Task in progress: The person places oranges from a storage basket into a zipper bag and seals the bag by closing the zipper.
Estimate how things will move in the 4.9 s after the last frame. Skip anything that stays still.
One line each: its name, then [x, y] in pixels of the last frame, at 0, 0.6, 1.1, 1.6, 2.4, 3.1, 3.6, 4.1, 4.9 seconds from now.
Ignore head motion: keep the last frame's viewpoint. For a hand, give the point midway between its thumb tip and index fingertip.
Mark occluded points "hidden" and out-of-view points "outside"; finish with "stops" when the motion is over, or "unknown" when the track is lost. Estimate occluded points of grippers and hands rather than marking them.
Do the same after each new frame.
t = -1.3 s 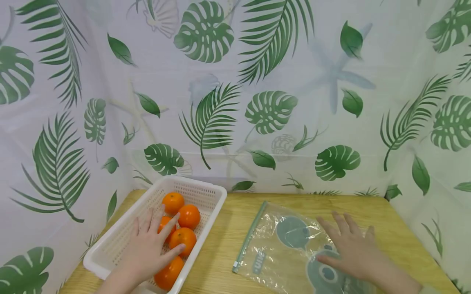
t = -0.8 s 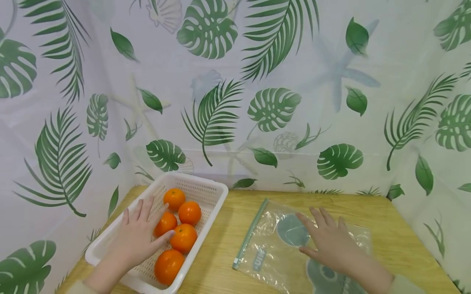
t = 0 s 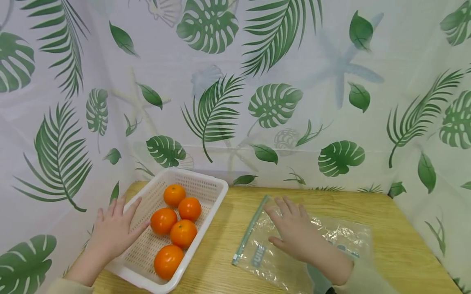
white plastic basket: [160, 226] [160, 226] [160, 226] [160, 226] [162, 226] [162, 226] [166, 223] [169, 221] [171, 219]
orange: [183, 234] [183, 234] [183, 234] [183, 234] [183, 233] [186, 232] [189, 228] [193, 225] [195, 224]
left hand: [160, 205] [151, 208] [146, 211] [145, 213] [141, 212] [135, 211] [139, 221] [142, 223] [145, 222]
right hand: [270, 216] [248, 219] [233, 222] [222, 226] [209, 228] [211, 226] [218, 218] [222, 214] [224, 211]

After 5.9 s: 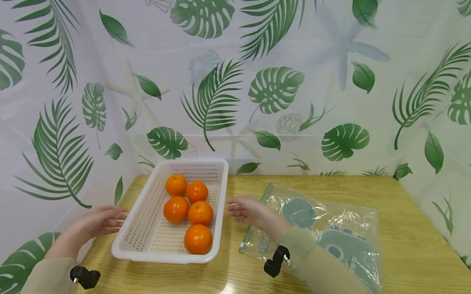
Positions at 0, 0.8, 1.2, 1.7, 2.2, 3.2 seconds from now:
left hand: [142, 206] [163, 185] [176, 178] [193, 176] [213, 177] [249, 180]
right hand: [236, 198] [261, 188] [271, 186] [279, 187] [288, 191] [303, 197]

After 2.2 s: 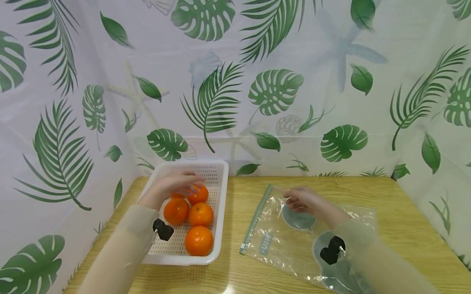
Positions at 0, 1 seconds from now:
left hand: [213, 178] [249, 181]
right hand: [288, 192] [303, 198]

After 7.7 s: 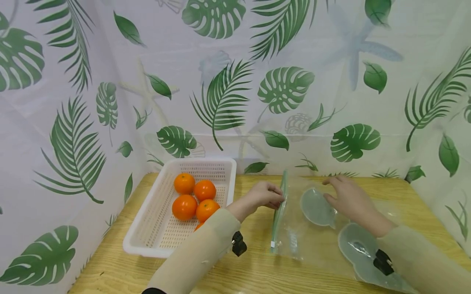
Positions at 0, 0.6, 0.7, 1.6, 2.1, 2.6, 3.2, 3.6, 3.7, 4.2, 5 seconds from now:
clear zipper bag with green print: [333, 231] [338, 231] [338, 232] [335, 230] [334, 229] [333, 230] [334, 223] [330, 219] [329, 218] [325, 216] [329, 223]
left hand: [288, 194] [296, 193] [297, 193] [291, 196] [280, 191] [278, 195] [277, 190] [273, 186] [271, 185] [267, 183] [270, 185]
right hand: [322, 186] [297, 192] [295, 194] [294, 197] [298, 193] [302, 189] [318, 182] [323, 177] [324, 176] [325, 173] [314, 169]

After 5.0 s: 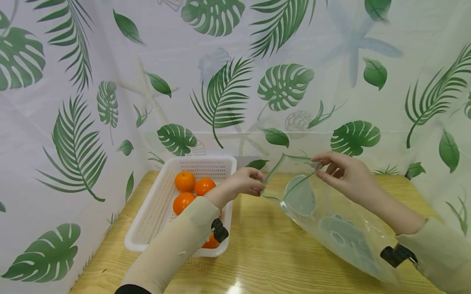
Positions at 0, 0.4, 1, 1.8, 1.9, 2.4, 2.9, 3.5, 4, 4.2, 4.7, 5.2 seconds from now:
left hand: [270, 182] [269, 184] [263, 181] [245, 175] [243, 175] [233, 177] [224, 184] [225, 197] [228, 205] [230, 208] [228, 208] [222, 205]
right hand: [314, 166] [312, 169] [308, 171] [308, 171] [308, 171] [308, 171] [308, 173] [307, 175] [307, 175] stops

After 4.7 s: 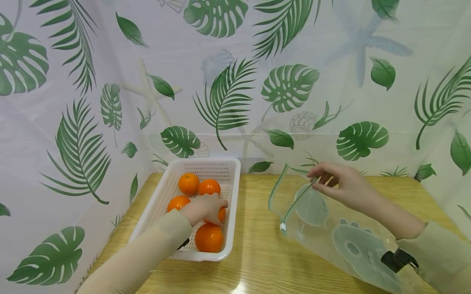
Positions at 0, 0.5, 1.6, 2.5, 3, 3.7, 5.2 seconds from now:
clear zipper bag with green print: [339, 228] [339, 229] [339, 229] [336, 227] [336, 226] [333, 227] [328, 227]
orange: [218, 213] [216, 210] [213, 205] [212, 198] [216, 193] [231, 191] [271, 193]
left hand: [232, 211] [226, 208] [225, 206] [226, 199] [230, 194] [243, 191] [282, 194]
right hand: [311, 179] [310, 181] [309, 180] [308, 178] [308, 178] [305, 180] [300, 180]

